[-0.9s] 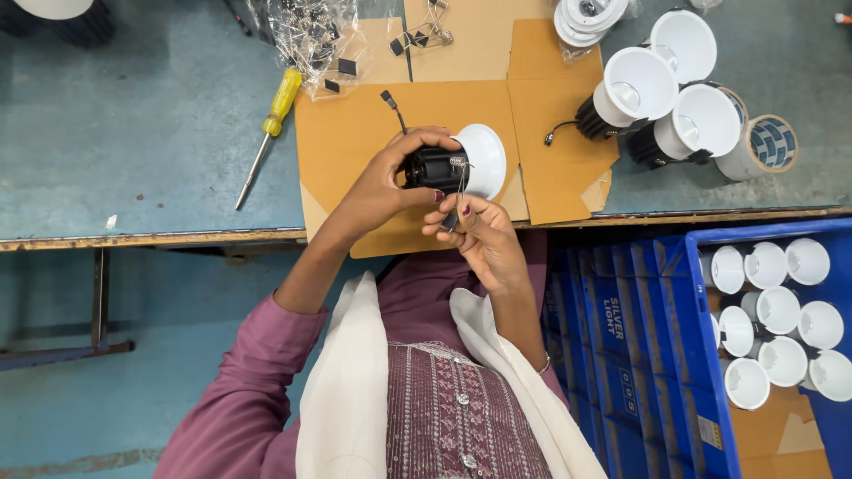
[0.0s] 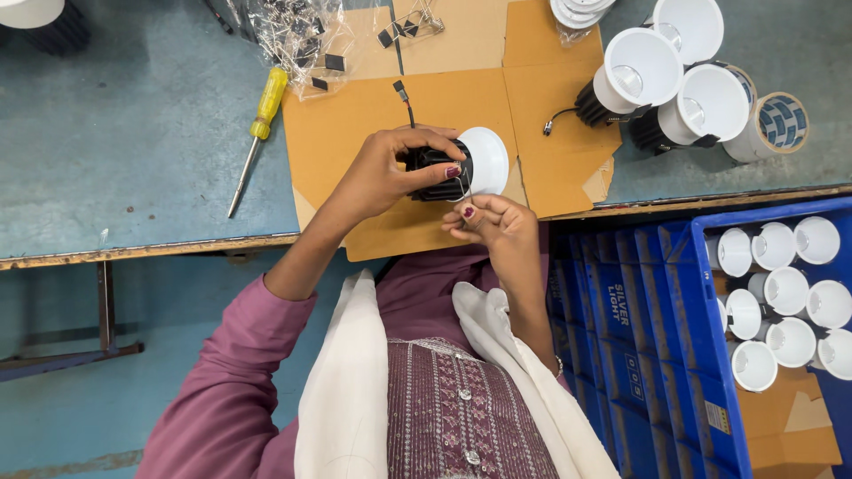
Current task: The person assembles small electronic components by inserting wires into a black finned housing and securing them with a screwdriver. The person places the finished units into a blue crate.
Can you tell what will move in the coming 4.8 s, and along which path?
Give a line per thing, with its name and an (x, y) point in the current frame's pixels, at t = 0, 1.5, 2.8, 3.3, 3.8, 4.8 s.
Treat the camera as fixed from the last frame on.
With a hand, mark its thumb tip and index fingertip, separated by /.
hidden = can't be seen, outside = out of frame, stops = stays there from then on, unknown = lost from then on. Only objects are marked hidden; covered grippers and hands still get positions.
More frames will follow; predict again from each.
black finned light housing with white rim: (459, 165) (460, 173) (440, 158) (437, 159) (442, 167) (435, 167)
yellow-handled screwdriver: (260, 130) (260, 130) (252, 81) (434, 111) (466, 127) (491, 109)
left hand: (449, 172)/(456, 156) (454, 183)/(470, 166) (278, 76)/(252, 72) (402, 19)/(458, 92) (468, 67)/(466, 134) (504, 45)/(461, 106)
right hand: (468, 206)/(458, 208) (479, 177)/(467, 146) (443, 191)/(453, 201) (437, 188)/(451, 200) (433, 187)/(448, 199) (456, 177)/(451, 196)

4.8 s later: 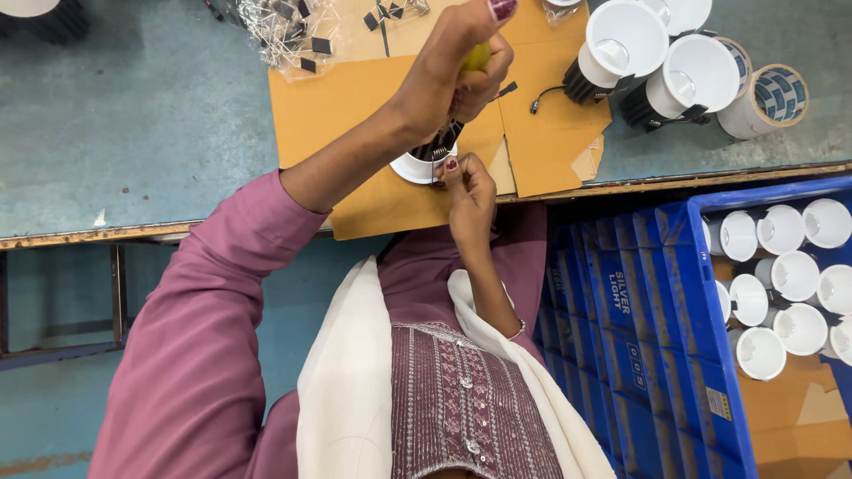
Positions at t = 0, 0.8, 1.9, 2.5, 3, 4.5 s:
black finned light housing with white rim: (429, 149) (437, 145) (446, 138) (450, 135) (455, 148) (834, 408)
yellow-handled screwdriver: (469, 69) (462, 66) (461, 50) (470, 50) (471, 99) (446, 106)
left hand: (485, 8)/(447, 79) (477, 5)/(440, 82) outside/(450, 69) (473, 2)/(455, 72) (458, 76)/(447, 120) (406, 122)/(403, 102)
right hand: (450, 158)/(446, 179) (426, 162)/(451, 165) (434, 157)/(458, 160) (439, 152)/(458, 160) (429, 150)/(473, 113) (851, 432)/(825, 407)

